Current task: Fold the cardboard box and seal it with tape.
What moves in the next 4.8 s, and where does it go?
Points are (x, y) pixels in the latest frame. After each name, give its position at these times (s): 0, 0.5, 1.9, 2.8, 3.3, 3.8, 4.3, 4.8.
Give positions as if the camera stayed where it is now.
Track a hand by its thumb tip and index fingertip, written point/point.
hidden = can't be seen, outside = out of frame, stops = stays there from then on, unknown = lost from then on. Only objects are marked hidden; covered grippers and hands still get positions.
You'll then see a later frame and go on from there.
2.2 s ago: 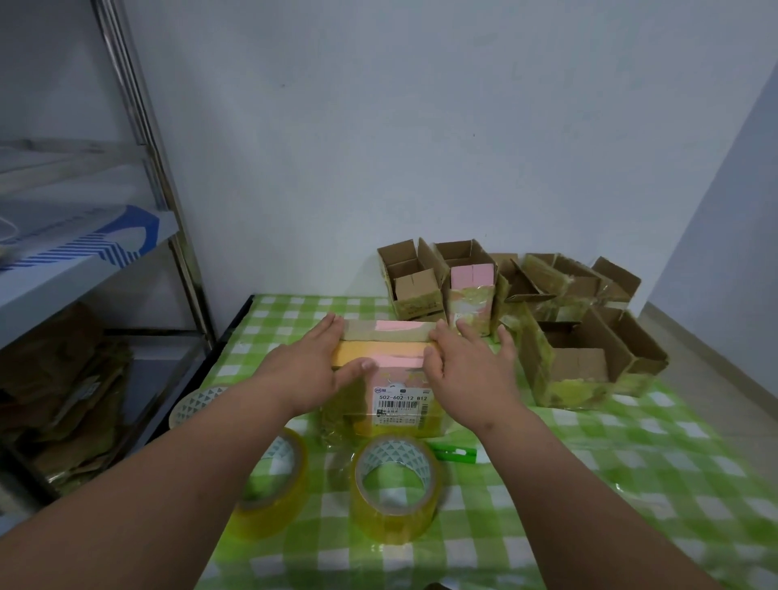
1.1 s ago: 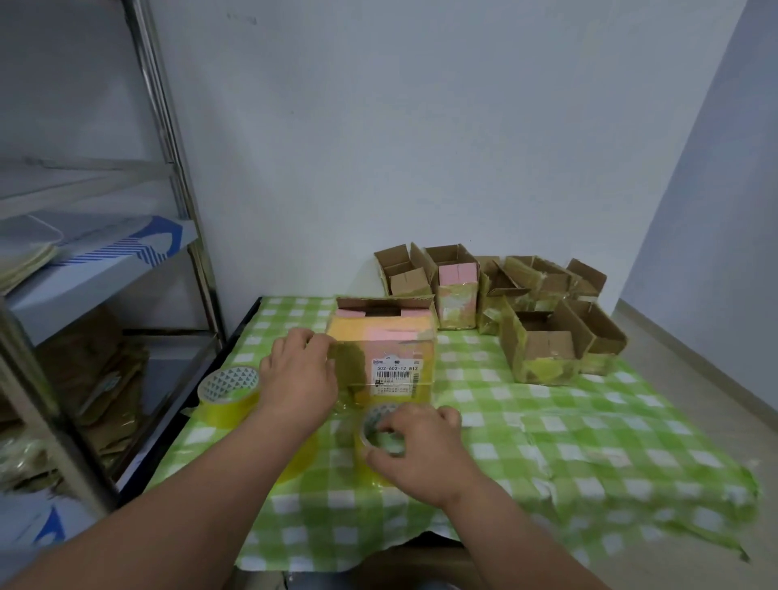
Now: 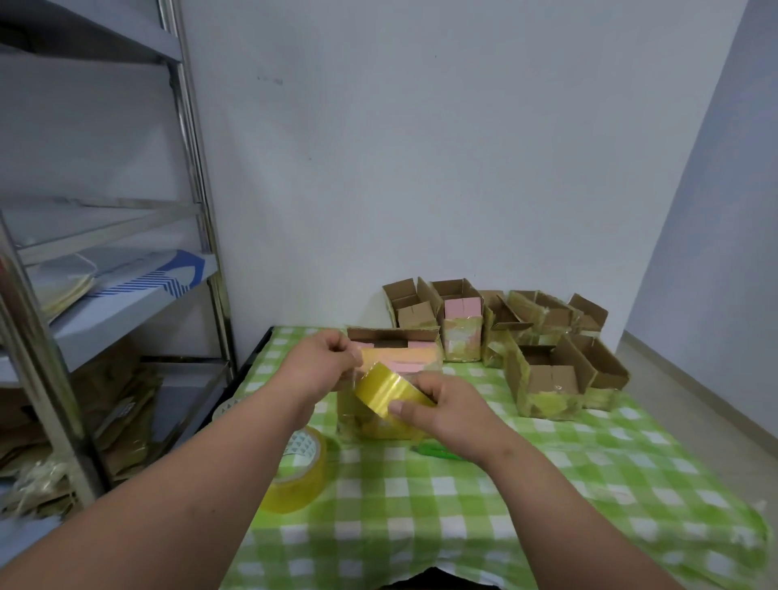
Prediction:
yellow tape roll: (394, 397) (396, 336) (441, 331) (438, 332) (433, 333) (433, 333) (486, 347) (473, 379)
left hand: (356, 358)/(356, 360) (333, 302)/(337, 303) (320, 339)/(324, 339) (332, 360)/(332, 365) (349, 345)/(335, 331) (402, 362)/(364, 333) (401, 381)/(361, 332) (400, 380)/(382, 334)
right hand: (388, 406)/(396, 409) (397, 327)/(406, 328) (449, 291)/(439, 317) (442, 291)/(451, 319) (443, 287)/(437, 321) (456, 308)/(443, 330) (483, 309)/(482, 320) (468, 344)/(472, 361)

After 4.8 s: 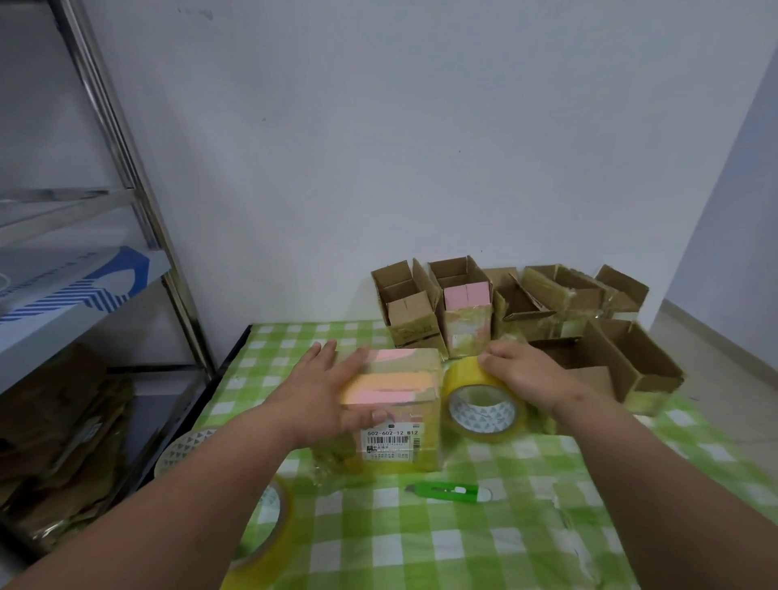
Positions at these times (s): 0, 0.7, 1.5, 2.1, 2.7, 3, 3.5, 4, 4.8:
pink and orange cardboard box: (385, 411) (375, 413) (361, 408) (371, 414) (371, 415) (370, 408) (369, 410) (364, 410) (359, 417)
yellow tape roll: (484, 399) (475, 414) (410, 460) (403, 507) (395, 514) (372, 514) (374, 517) (382, 498) (385, 502)
green utility knife: (449, 491) (449, 491) (449, 491) (449, 491) (449, 491) (449, 491) (449, 491) (438, 493) (392, 448)
left hand: (385, 418)/(365, 344) (379, 417)/(334, 352) (379, 390)/(372, 362) (385, 406)/(383, 372) (386, 419)/(382, 371) (387, 421)/(379, 369) (377, 405)/(378, 369) (369, 427)/(354, 370) (375, 465)/(362, 443)
right hand: (477, 353)/(482, 375) (484, 391)/(471, 394) (416, 446)/(407, 439) (405, 508)/(397, 492) (396, 519)/(388, 500) (371, 520)/(360, 501) (376, 533)/(374, 569) (449, 495)/(441, 461) (422, 442)/(388, 421)

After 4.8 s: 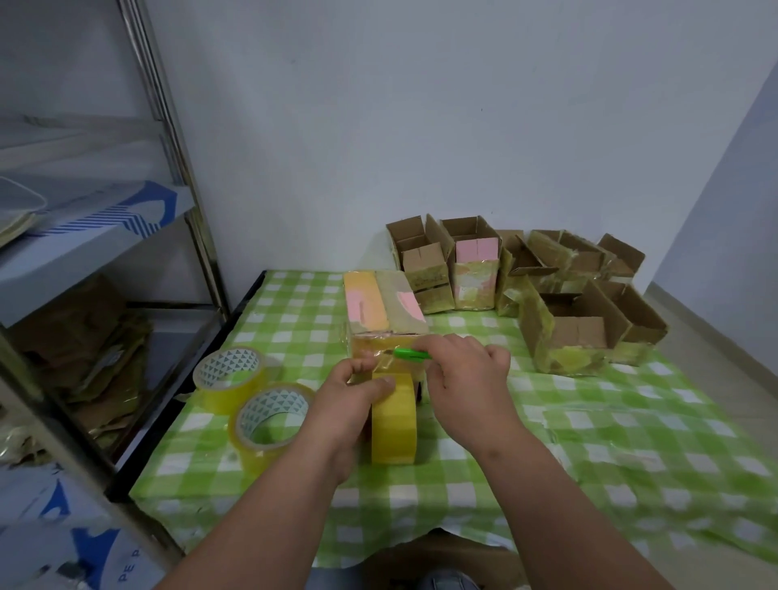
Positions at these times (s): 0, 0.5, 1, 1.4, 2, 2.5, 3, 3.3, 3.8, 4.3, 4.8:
yellow tape roll: (394, 418) (395, 417) (389, 421) (382, 422) (395, 408) (418, 410) (427, 406) (420, 396) (425, 396) (439, 379) (478, 342)
green utility knife: (413, 355) (394, 354) (414, 355) (452, 396) (474, 398) stops
left hand: (393, 377)/(381, 361) (395, 375)/(391, 369) (390, 378)/(385, 371) (385, 378)/(382, 371) (390, 375)/(389, 374) (407, 363)/(409, 370) (356, 336)/(351, 317) (430, 347)/(405, 326) (391, 383)/(390, 383) (363, 335)/(368, 342) (356, 296)/(357, 301)
right hand: (436, 359)/(406, 341) (423, 372)/(403, 360) (453, 371)/(421, 358) (458, 396)/(448, 374) (391, 409)/(382, 402) (401, 388)/(417, 347) (423, 354)/(417, 372) (408, 360)/(406, 371) (398, 386)/(415, 386) (466, 361)/(465, 369) (474, 314)/(488, 323)

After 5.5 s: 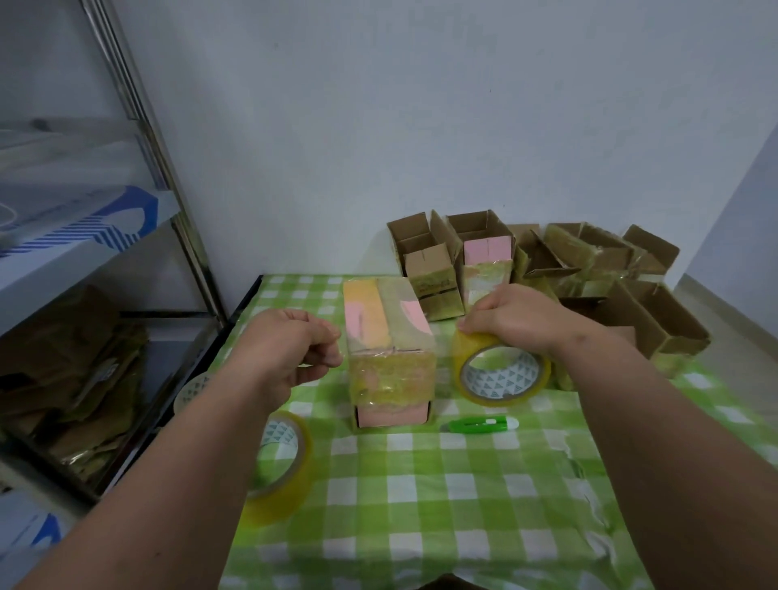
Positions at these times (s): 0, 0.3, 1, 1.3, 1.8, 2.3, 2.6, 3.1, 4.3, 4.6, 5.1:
pink and orange cardboard box: (390, 353) (390, 353) (390, 353) (383, 358) (381, 355) (380, 358) (380, 360) (376, 361) (392, 361) (396, 356) (389, 354)
yellow tape roll: (501, 365) (489, 389) (469, 393) (469, 396) (464, 399) (454, 406) (464, 401) (464, 401) (404, 471) (393, 466) (398, 472)
left hand: (332, 335)/(333, 336) (343, 355)/(343, 358) (331, 351)/(341, 352) (342, 368)/(364, 329) (357, 354)/(359, 321) (384, 357)/(354, 321) (371, 355)/(356, 320) (352, 350)/(352, 323) (370, 347)/(342, 309) (365, 344)/(329, 298) (371, 383)/(352, 364)
right hand: (451, 319)/(477, 342) (439, 342)/(470, 360) (443, 348)/(431, 357) (431, 358)/(426, 352) (415, 353)/(439, 362) (392, 357)/(440, 371) (410, 359)/(434, 371) (430, 378)/(441, 336) (409, 432)/(407, 402) (396, 451)/(391, 408) (412, 465)/(399, 419)

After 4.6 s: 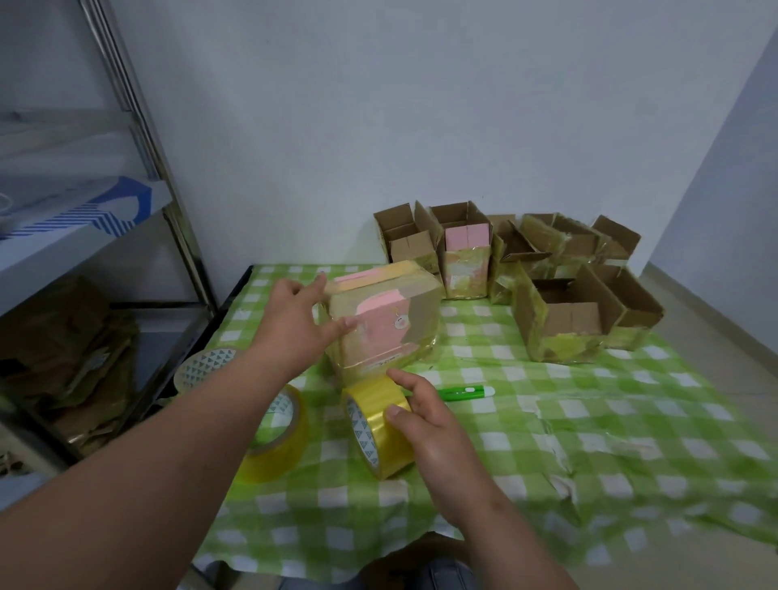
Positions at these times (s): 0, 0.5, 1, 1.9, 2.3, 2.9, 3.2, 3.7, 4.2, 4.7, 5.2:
yellow tape roll: (382, 425) (386, 429) (386, 428) (386, 428) (386, 428) (386, 428) (386, 428) (386, 428) (387, 434) (386, 431) (416, 389)
green utility knife: (462, 393) (462, 393) (455, 401) (371, 340) (350, 346) (365, 343) (354, 346) (429, 377) (436, 379) (444, 383) (454, 386)
left hand: (355, 318)/(320, 278) (361, 351)/(343, 335) (367, 374)/(346, 333) (368, 363)/(347, 330) (361, 368)/(346, 332) (368, 365)/(347, 327) (368, 365)/(348, 330) (378, 369)/(351, 325) (378, 365)/(348, 326) (340, 347)/(342, 323) (351, 326)/(359, 290)
right hand: (384, 407)/(379, 369) (398, 415)/(387, 379) (456, 404)/(449, 380) (388, 337)/(361, 327) (360, 340)/(345, 327) (378, 336)/(360, 327) (362, 341)/(353, 329) (443, 375)/(425, 367) (362, 362)/(365, 379) (371, 369)/(373, 370) (427, 333)/(429, 333)

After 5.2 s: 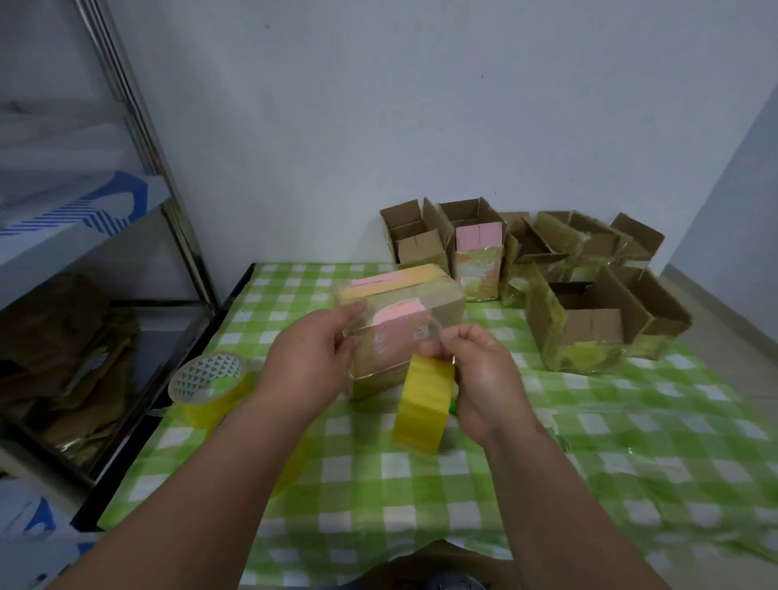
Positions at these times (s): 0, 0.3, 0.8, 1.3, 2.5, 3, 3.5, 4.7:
pink and orange cardboard box: (399, 326) (396, 322) (377, 329) (372, 349) stops
yellow tape roll: (424, 403) (467, 363) (439, 388) (468, 436) (443, 385) (454, 379) (439, 435) (427, 438)
left hand: (356, 333)/(364, 294) (350, 332)/(363, 304) (304, 318)/(305, 293) (314, 317)/(288, 305) (432, 278)/(433, 288) (444, 249)/(449, 258) (444, 243)/(445, 249) (445, 276)/(441, 287)
right hand: (437, 341)/(440, 342) (470, 297)/(475, 300) (448, 318)/(452, 325) (468, 353)/(473, 361) (462, 357)/(480, 329) (453, 390)/(460, 422) (436, 428)/(420, 428) (415, 423)/(410, 434)

